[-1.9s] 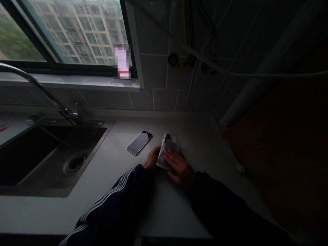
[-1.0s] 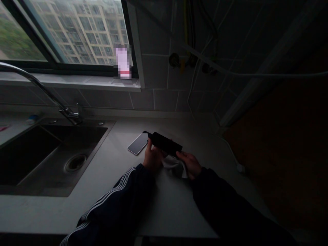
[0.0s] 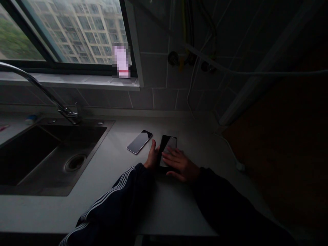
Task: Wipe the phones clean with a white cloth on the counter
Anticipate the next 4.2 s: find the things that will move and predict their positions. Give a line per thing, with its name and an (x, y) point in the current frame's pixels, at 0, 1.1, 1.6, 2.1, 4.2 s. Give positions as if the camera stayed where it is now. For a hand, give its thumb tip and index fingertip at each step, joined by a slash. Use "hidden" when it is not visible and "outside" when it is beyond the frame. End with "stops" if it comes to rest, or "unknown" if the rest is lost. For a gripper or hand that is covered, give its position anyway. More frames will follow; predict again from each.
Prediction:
white cloth: (168, 155) (168, 153) (167, 159) (166, 154) (165, 143)
left hand: (156, 140)/(172, 141) (155, 139)/(164, 137) (153, 140)/(164, 141) stops
right hand: (169, 172)/(163, 159) (155, 171)/(155, 149) (152, 185)/(156, 152) (161, 165)/(166, 144) (165, 147)/(166, 135)

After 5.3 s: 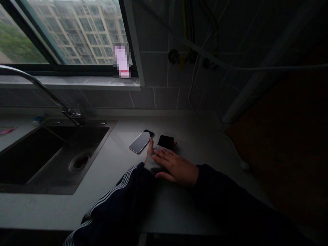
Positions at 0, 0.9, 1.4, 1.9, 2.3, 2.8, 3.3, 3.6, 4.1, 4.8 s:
black smartphone: (164, 149) (165, 149) (170, 146) (179, 141) (179, 142) (179, 143) (179, 140) stops
silver-edged smartphone: (142, 141) (142, 141) (142, 141) (142, 141) (142, 141) (142, 141) (143, 140) (144, 140) (153, 140) (168, 153)
white cloth: (156, 161) (183, 151) (181, 167) (185, 162) (186, 162) (186, 163) (186, 156) (184, 156) (183, 154) (186, 143)
left hand: (151, 137)/(173, 140) (157, 138)/(171, 142) (160, 137)/(166, 138) (166, 142)/(165, 137) (167, 144)/(169, 137) (168, 145)/(170, 139) (148, 142)/(142, 133) (148, 142)/(137, 132) (157, 139)/(146, 132) (157, 141)/(169, 138)
right hand: (155, 177)/(152, 157) (183, 140)/(182, 147) (174, 153)/(173, 158) (180, 147)/(180, 153) (179, 156)/(180, 141) (179, 157)/(180, 144) (184, 144)/(183, 143) (183, 145)/(181, 145) (182, 144)/(180, 145) (193, 137)/(192, 134)

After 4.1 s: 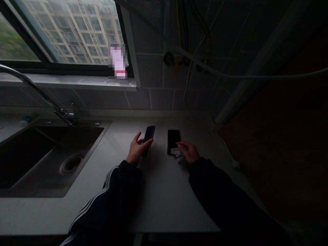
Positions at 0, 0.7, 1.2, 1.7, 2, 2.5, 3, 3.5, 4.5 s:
silver-edged smartphone: (148, 140) (163, 153) (166, 158) (166, 159) (166, 159) (167, 159) (168, 160) stops
white cloth: (178, 154) (181, 144) (170, 144) (169, 146) (167, 145) (174, 140) (173, 140) (167, 147) (171, 145)
left hand: (152, 139)/(141, 133) (153, 141)/(164, 139) (156, 143)/(170, 142) (157, 142)/(172, 143) (156, 142)/(171, 143) (155, 142)/(173, 143) (157, 143)/(174, 144) (157, 143)/(173, 145) (155, 143)/(174, 147)
right hand: (177, 145)/(175, 145) (187, 137)/(186, 135) (175, 151)/(169, 143) (171, 152)/(166, 146) (170, 154)/(164, 148) (179, 142)/(175, 145) (179, 144)/(173, 141) (170, 153)/(164, 147) (175, 148)/(170, 142)

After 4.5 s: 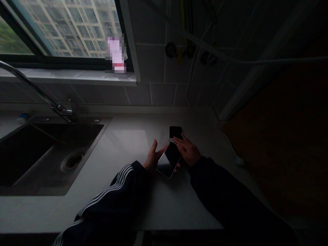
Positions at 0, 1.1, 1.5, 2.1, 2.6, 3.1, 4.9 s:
silver-edged smartphone: (169, 159) (164, 153) (167, 154) (166, 155) (167, 155) (166, 154) hidden
white cloth: (173, 141) (166, 156) (169, 142) (165, 151) (169, 142) (168, 148) (170, 146)
left hand: (157, 139)/(176, 144) (150, 139)/(166, 138) (157, 139)/(172, 138) (152, 139)/(169, 140) (155, 138)/(171, 138) (155, 139)/(169, 140) unknown
right hand: (177, 145)/(171, 139) (165, 171)/(160, 165) (170, 155)/(167, 142) (161, 173)/(157, 158) (170, 156)/(168, 143) (166, 163)/(161, 154) (169, 161)/(164, 153)

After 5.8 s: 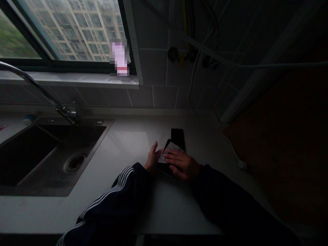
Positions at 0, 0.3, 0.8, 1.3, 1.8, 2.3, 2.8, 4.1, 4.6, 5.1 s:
white cloth: (170, 152) (173, 146) (168, 159) (171, 149) (172, 147) (173, 147) (171, 150) (172, 147) (174, 145) (174, 145)
right hand: (171, 167)/(163, 161) (174, 157)/(168, 148) (168, 175)/(162, 169) (170, 165)/(165, 155) (172, 161)/(167, 151) (172, 159)/(167, 151) (171, 163)/(166, 161) (172, 161)/(165, 153) (180, 152)/(173, 144) (181, 153)/(173, 146)

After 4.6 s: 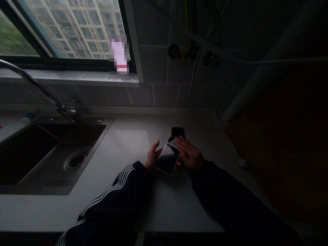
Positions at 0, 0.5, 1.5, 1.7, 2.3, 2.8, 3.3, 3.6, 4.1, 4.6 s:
white cloth: (174, 143) (174, 144) (173, 146) (171, 147) (171, 150) (170, 152) (171, 149) (168, 154) (173, 147) (169, 156)
right hand: (180, 151)/(173, 143) (181, 152)/(174, 144) (178, 157)/(170, 151) (176, 158)/(168, 152) (176, 161)/(166, 156) (175, 166)/(164, 159) (176, 164)/(165, 156) (172, 169)/(162, 162) (175, 161)/(168, 150) (168, 189)/(158, 170)

